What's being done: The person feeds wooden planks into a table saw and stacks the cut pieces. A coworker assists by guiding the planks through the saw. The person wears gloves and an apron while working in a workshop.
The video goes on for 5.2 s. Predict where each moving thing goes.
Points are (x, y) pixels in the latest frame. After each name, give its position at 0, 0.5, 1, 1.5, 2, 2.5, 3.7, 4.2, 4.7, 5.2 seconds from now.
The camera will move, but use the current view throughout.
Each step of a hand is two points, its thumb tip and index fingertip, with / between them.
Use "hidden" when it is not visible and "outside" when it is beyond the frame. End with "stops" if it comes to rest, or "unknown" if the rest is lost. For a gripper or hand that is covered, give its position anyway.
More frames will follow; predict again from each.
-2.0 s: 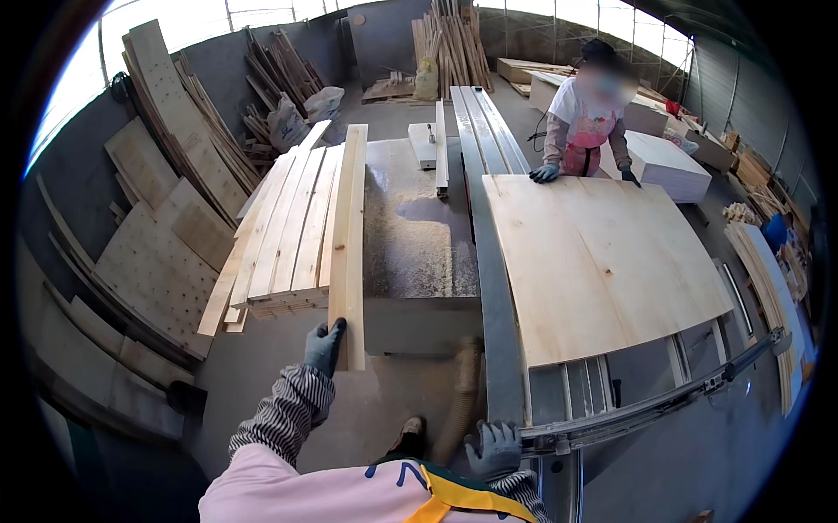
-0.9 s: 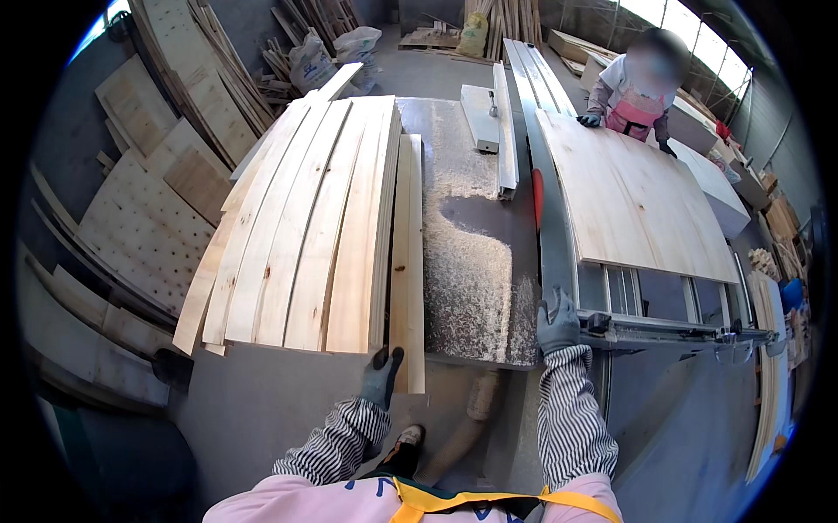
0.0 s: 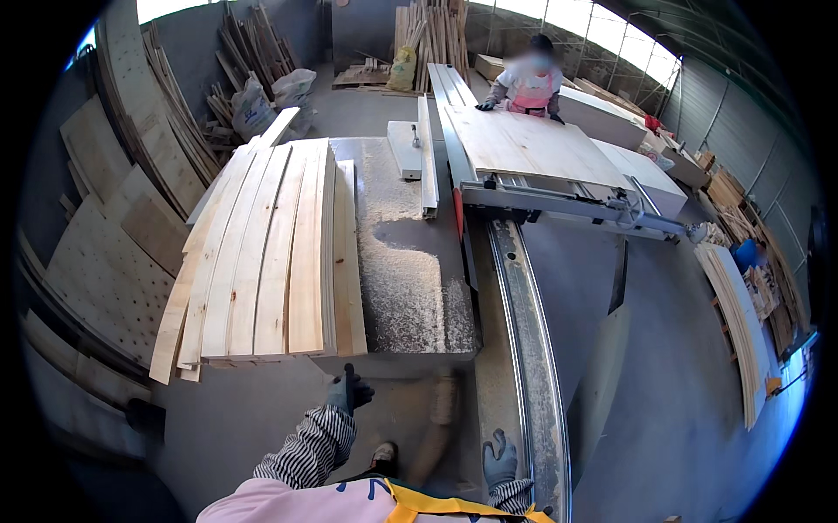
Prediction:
narrow plywood strip: hidden hidden hidden hidden hidden hidden hidden hidden (461, 274) (466, 321)
large plywood sheet: (530, 146) (530, 146) (530, 146) (530, 146) (530, 146) (530, 146) (535, 194) (551, 221) (583, 272) (615, 331)
saw's sliding carriage with fence: (537, 194) (537, 194) (537, 194) (537, 194) (537, 194) (537, 194) (539, 244) (567, 282) (616, 367) (644, 454)
left hand: (350, 365)/(358, 378) (363, 452)/(371, 456) (407, 476)/(409, 477) (398, 476)/(399, 475) (397, 477)/(398, 474) (398, 469)/(400, 468) (358, 448)/(361, 451) (421, 384)/(424, 390) (441, 343)/(445, 361) (465, 407)/(459, 413)
right hand: (488, 446)/(500, 432) (511, 488)/(523, 476) (521, 497)/(534, 486) (513, 493)/(523, 484) (514, 491)/(524, 480) (510, 480)/(520, 469) (481, 248)/(487, 235) (485, 316)/(496, 295) (491, 393)/(504, 366) (493, 455)/(509, 426)

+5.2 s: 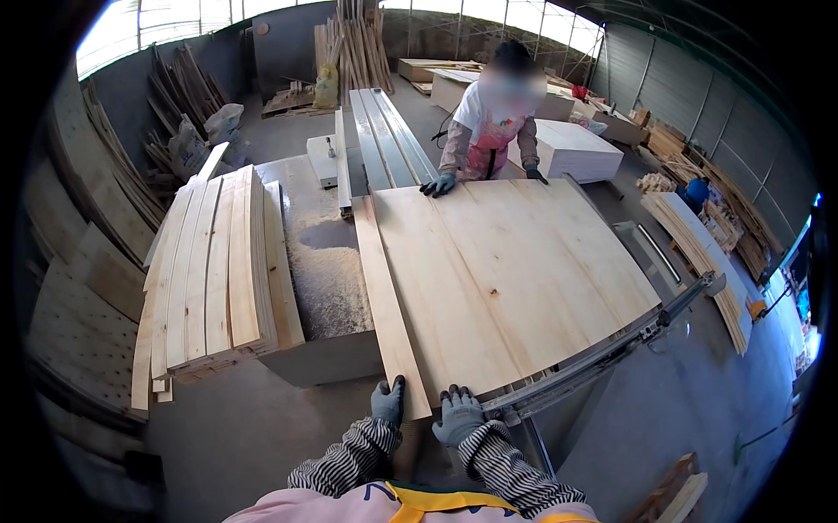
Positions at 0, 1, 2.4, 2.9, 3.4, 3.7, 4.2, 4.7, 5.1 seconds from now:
narrow plywood strip: (384, 301) (277, 288) (277, 262) stops
large plywood sheet: (511, 275) (449, 142) stops
saw's sliding carriage with fence: (557, 379) (523, 361) (453, 188) stops
left hand: (402, 380)/(400, 388) (304, 388)/(313, 389) (319, 423)/(332, 441) (352, 445)/(359, 455) (361, 449)/(366, 458) (359, 449)/(364, 458) (351, 451)/(356, 461) stops
right hand: (438, 420)/(448, 391) (432, 449)/(438, 432) (451, 444)/(463, 429) (470, 451)/(483, 439) (486, 454)/(499, 443) (483, 454)/(496, 443) (475, 448)/(486, 437) stops

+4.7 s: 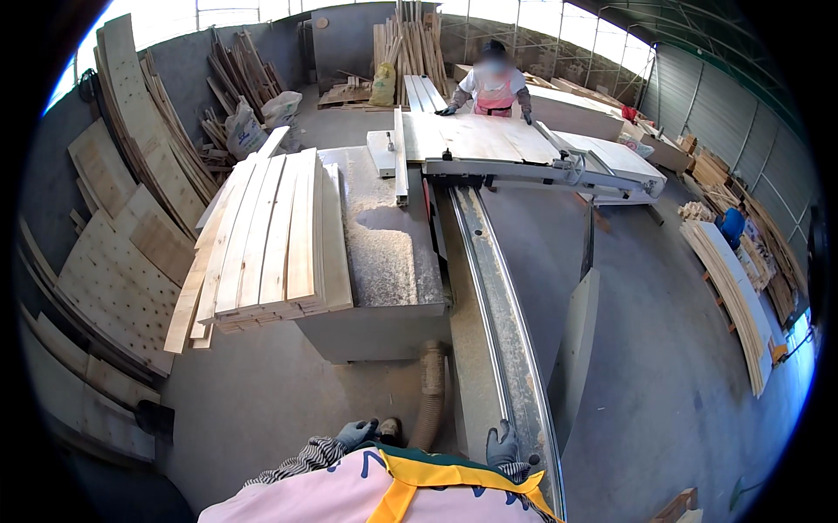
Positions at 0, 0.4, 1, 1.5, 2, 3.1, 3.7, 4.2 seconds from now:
narrow plywood strip: hidden hidden hidden hidden hidden hidden (426, 258) (428, 303)
large plywood sheet: (479, 137) (479, 137) (479, 137) (479, 137) (479, 137) (486, 187) (523, 228) (547, 267)
saw's sliding carriage with fence: (492, 167) (492, 167) (492, 167) (492, 167) (456, 174) (489, 210) (546, 278) (582, 351)
left hand: (374, 421)/(375, 431) (374, 422)/(377, 434) (375, 422)/(377, 433) (370, 421)/(371, 431) (357, 409)/(362, 423) (404, 345)/(407, 357) (423, 312)/(426, 330) (430, 383)/(426, 392)
right hand: (493, 432)/(504, 422) (491, 432)/(503, 424) (489, 432)/(501, 423) (486, 403)/(497, 393) (454, 240)/(461, 227) (451, 293)/(464, 272) (460, 359)/(473, 332) (462, 394)/(482, 370)

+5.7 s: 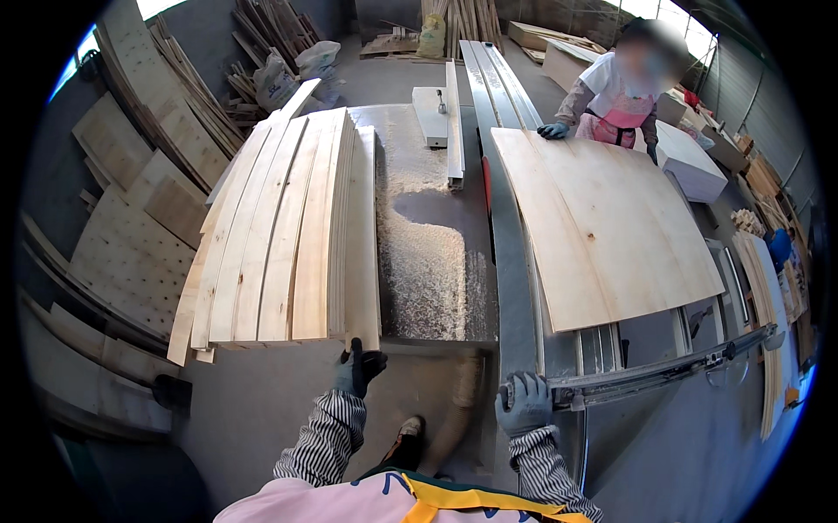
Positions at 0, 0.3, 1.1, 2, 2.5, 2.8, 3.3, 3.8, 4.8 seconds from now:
saw's sliding carriage with fence: (602, 356) (588, 278) (712, 335) stops
left hand: (359, 341)/(367, 347) (370, 341)/(372, 346) (397, 445)/(398, 450) (402, 457)/(405, 456) (396, 455)/(399, 453) (392, 454)/(395, 453) (392, 456)/(395, 455) (390, 456)/(391, 454) (369, 444)/(372, 448)
right hand: (503, 394)/(515, 377) (500, 317)/(518, 291) (508, 471)/(527, 458) (523, 489)/(542, 478) (517, 481)/(536, 467) (513, 482)/(532, 468) (512, 485)/(528, 472) (508, 484)/(524, 471) (513, 268)/(525, 247)

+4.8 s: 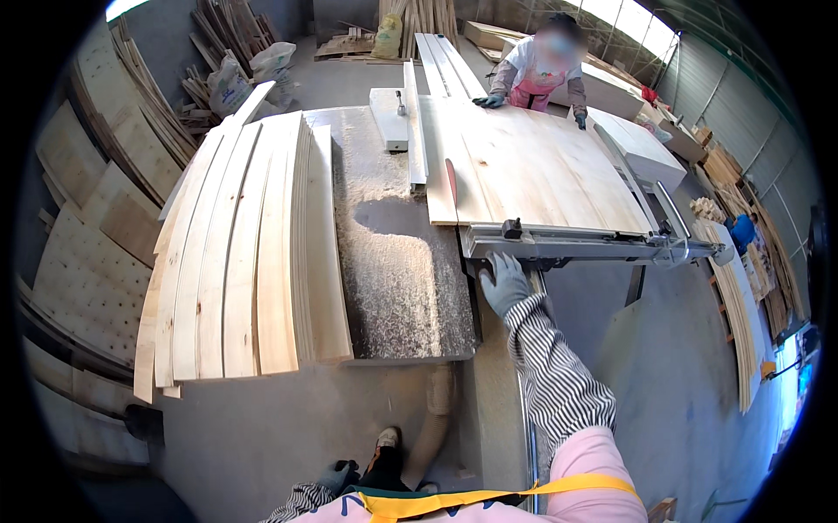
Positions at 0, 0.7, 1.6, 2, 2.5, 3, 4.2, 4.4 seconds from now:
narrow plywood strip: hidden hidden (451, 293) (446, 363) (350, 299) (331, 267) (324, 238) (324, 238)
large plywood sheet: (534, 163) (542, 199) (612, 325) (627, 381) (596, 160) stops
saw's sliding carriage with fence: (550, 239) (574, 290) (614, 431) (618, 482) (611, 495) (629, 459) (608, 234) (608, 234)
left hand: (351, 464)/(355, 467) (376, 436)/(379, 437) (452, 381)/(447, 387) (441, 463)/(435, 465) (362, 406)/(364, 409) (347, 396)/(349, 397) (353, 444)/(361, 452) (365, 462)/(370, 466)
right hand: (484, 277)/(496, 255) (479, 290)/(490, 271) (485, 435)/(502, 405) (482, 471)/(504, 444) (488, 489)/(508, 462) (489, 508)/(499, 494) (475, 454)/(485, 436) (498, 471)/(507, 458)

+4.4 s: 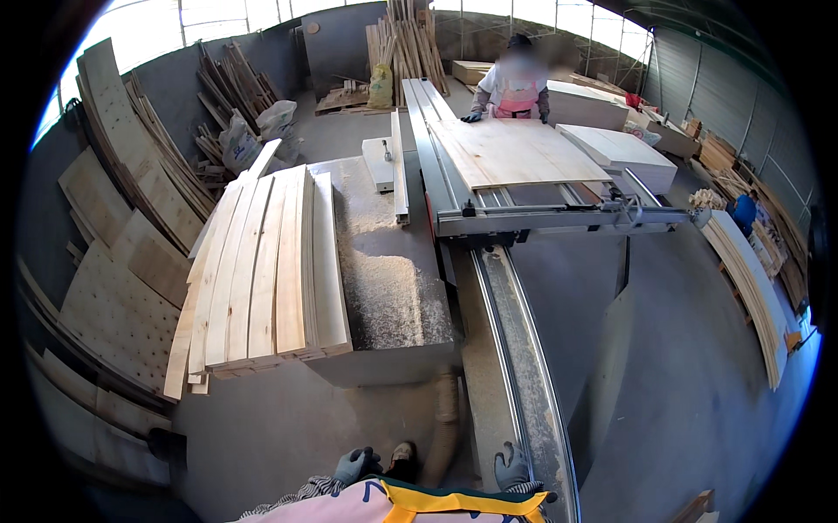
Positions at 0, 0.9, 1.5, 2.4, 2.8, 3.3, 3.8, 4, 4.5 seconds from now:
large plywood sheet: (517, 150) (517, 150) (517, 150) (517, 150) (517, 150) (517, 150) (474, 195) (472, 200) (518, 248)
saw's sliding carriage with fence: (524, 205) (524, 205) (524, 205) (524, 205) (524, 205) (524, 205) (506, 257) (520, 273) (563, 353)
left hand: (367, 445)/(374, 452) (398, 460)/(402, 463) (391, 461)/(395, 464) (376, 464)/(380, 467) (375, 465)/(381, 469) (359, 454)/(367, 459) (348, 437)/(356, 446) (362, 426)/(367, 435) (426, 339)/(433, 355)
right hand: (497, 456)/(505, 444) (521, 476)/(531, 465) (513, 475)/(523, 463) (496, 474)/(504, 462) (493, 475)/(500, 464) (490, 381)/(497, 368) (454, 267)/(464, 256) (452, 299)/(468, 285) (470, 376)/(480, 354)

